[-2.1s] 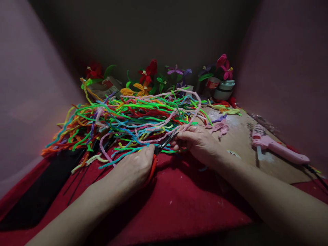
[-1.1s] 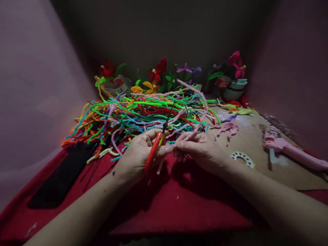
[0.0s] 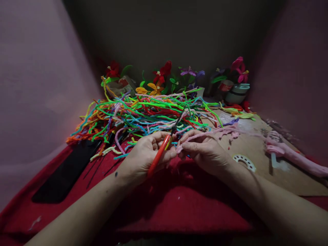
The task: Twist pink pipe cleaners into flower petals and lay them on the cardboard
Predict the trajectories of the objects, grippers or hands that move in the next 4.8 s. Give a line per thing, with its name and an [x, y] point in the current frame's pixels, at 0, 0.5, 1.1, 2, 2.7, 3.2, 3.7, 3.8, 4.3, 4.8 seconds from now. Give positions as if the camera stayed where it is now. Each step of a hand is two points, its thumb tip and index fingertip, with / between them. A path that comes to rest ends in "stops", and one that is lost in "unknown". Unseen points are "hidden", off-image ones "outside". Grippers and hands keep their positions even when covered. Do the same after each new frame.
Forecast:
scissors with red and yellow handles: [169, 137] [161, 135] [164, 149] [165, 150] [165, 151] [165, 151] [166, 152] [167, 151] [166, 152] [154, 143]
pink pipe cleaner: [231, 130] [216, 111] [220, 106] [223, 110] [217, 109] [218, 109] [223, 107] [220, 107] [217, 108] [209, 113]
left hand: [182, 153]/[177, 140] [174, 145]/[166, 147] [163, 154]/[167, 149] [157, 154]/[164, 145] [157, 155]/[165, 146] [155, 154]/[162, 151] [156, 157]/[163, 156] [157, 157]/[164, 155] [155, 157]/[163, 157] [152, 144]/[151, 139]
right hand: [183, 147]/[183, 144] [183, 140]/[183, 143] [189, 131]/[188, 133] [189, 134]/[188, 135] [189, 136]/[193, 136] [190, 136]/[194, 136] [190, 136]/[194, 135] [190, 136]/[193, 136] [187, 138]/[189, 138] [193, 136]/[192, 137]

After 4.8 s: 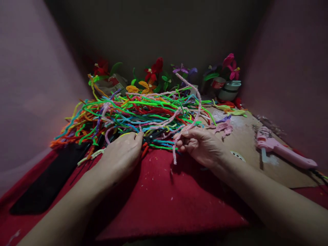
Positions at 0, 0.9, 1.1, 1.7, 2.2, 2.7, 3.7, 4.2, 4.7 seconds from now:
pink pipe cleaner: [199, 111] [182, 108] [183, 108] [184, 111] [186, 126] [168, 148] [156, 142] [155, 142] [163, 133]
left hand: [143, 145]/[143, 139] [174, 152]/[170, 158] [174, 151]/[174, 158] [175, 159]/[168, 167] [140, 131]/[140, 132] [144, 125]/[145, 131] [140, 120]/[144, 125] [138, 119]/[141, 124] [167, 140]/[172, 140]
right hand: [184, 135]/[183, 136] [178, 133]/[183, 136] [179, 132]/[184, 135] [183, 130]/[185, 132] [186, 125]/[189, 127] [173, 138]/[175, 143] [163, 155]/[172, 173] [166, 153]/[175, 170] [166, 146]/[174, 164]

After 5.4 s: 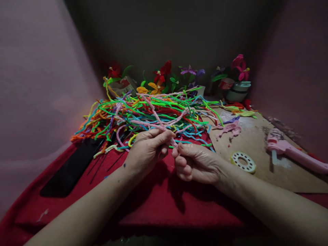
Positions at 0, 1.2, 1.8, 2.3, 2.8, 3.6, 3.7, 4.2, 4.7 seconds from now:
pink pipe cleaner: [167, 133] [167, 134] [177, 144] [168, 150] [172, 145] [173, 144] [174, 145] [174, 147] [175, 149]
left hand: [173, 132]/[174, 139] [179, 139]/[176, 145] [174, 147]/[180, 143] [170, 160]/[171, 165] [172, 148]/[173, 146] [170, 141]/[169, 146] [171, 141]/[170, 145] [172, 147]/[170, 155] [173, 146]/[172, 152]
right hand: [176, 148]/[176, 155] [175, 146]/[176, 154] [176, 144]/[180, 153] [178, 161]/[175, 167] [176, 148]/[177, 157] [174, 148]/[176, 157] [174, 147]/[178, 156] [178, 149]/[174, 145] [176, 152]/[179, 162]

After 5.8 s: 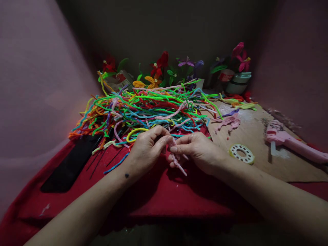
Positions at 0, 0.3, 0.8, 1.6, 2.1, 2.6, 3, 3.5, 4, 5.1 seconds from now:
pink pipe cleaner: [173, 150] [173, 149] [172, 148] [184, 127] [185, 127] [182, 131] [181, 133] stops
left hand: [171, 138]/[171, 143] [174, 139]/[171, 146] [172, 137]/[171, 143] [180, 140]/[179, 146] [178, 139]/[180, 149] [176, 145]/[181, 143] [173, 144]/[182, 142] [177, 140]/[174, 136] [175, 139]/[171, 136] [171, 144]/[172, 147]
right hand: [170, 150]/[171, 154] [170, 154]/[170, 158] [169, 153]/[170, 158] [181, 127]/[177, 129] [181, 127]/[181, 129] [180, 132]/[181, 137] [179, 141]/[181, 140] [176, 142]/[173, 139] [176, 136]/[172, 138] [176, 137]/[181, 150]

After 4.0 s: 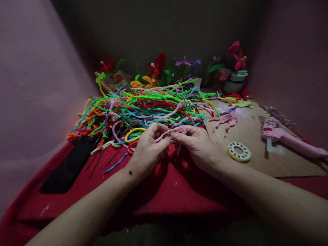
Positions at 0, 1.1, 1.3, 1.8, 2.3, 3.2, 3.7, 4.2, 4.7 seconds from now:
pink pipe cleaner: [176, 131] [176, 132] [176, 133] [176, 135] [178, 134] [175, 139] [177, 132] [178, 131] [175, 131]
left hand: [172, 138]/[169, 134] [169, 143]/[169, 145] [169, 145]/[166, 150] [175, 144]/[175, 138] [180, 145]/[177, 142] [176, 148]/[172, 135] [183, 145]/[187, 135] [179, 145]/[178, 137] [176, 142]/[173, 142]
right hand: [173, 134]/[170, 137] [174, 135]/[178, 148] [174, 136]/[180, 150] [173, 137]/[179, 150] [172, 136]/[178, 150] [171, 141]/[177, 154] [173, 135]/[172, 142] [173, 133]/[173, 139] [172, 135]/[171, 139]

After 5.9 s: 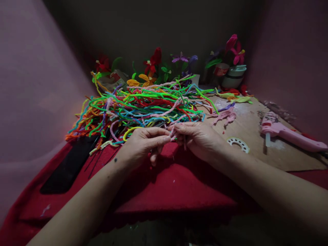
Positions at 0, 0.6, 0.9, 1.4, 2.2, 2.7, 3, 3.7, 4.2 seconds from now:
pink pipe cleaner: [174, 131] [172, 133] [173, 132] [166, 123] [167, 125] [169, 124] [172, 126] stops
left hand: [171, 138]/[171, 140] [171, 141]/[168, 148] [171, 139]/[168, 147] [164, 131]/[164, 136] [169, 135]/[170, 132] [171, 134]/[171, 134] [172, 135]/[174, 138] [174, 136]/[174, 141] [170, 134]/[171, 137]
right hand: [174, 126]/[174, 135] [173, 125]/[171, 130] [174, 123]/[174, 136] [170, 133]/[175, 141] [169, 134]/[168, 142] [170, 131]/[171, 142] [173, 124]/[171, 130] [172, 126]/[172, 132] [174, 132]/[172, 136]

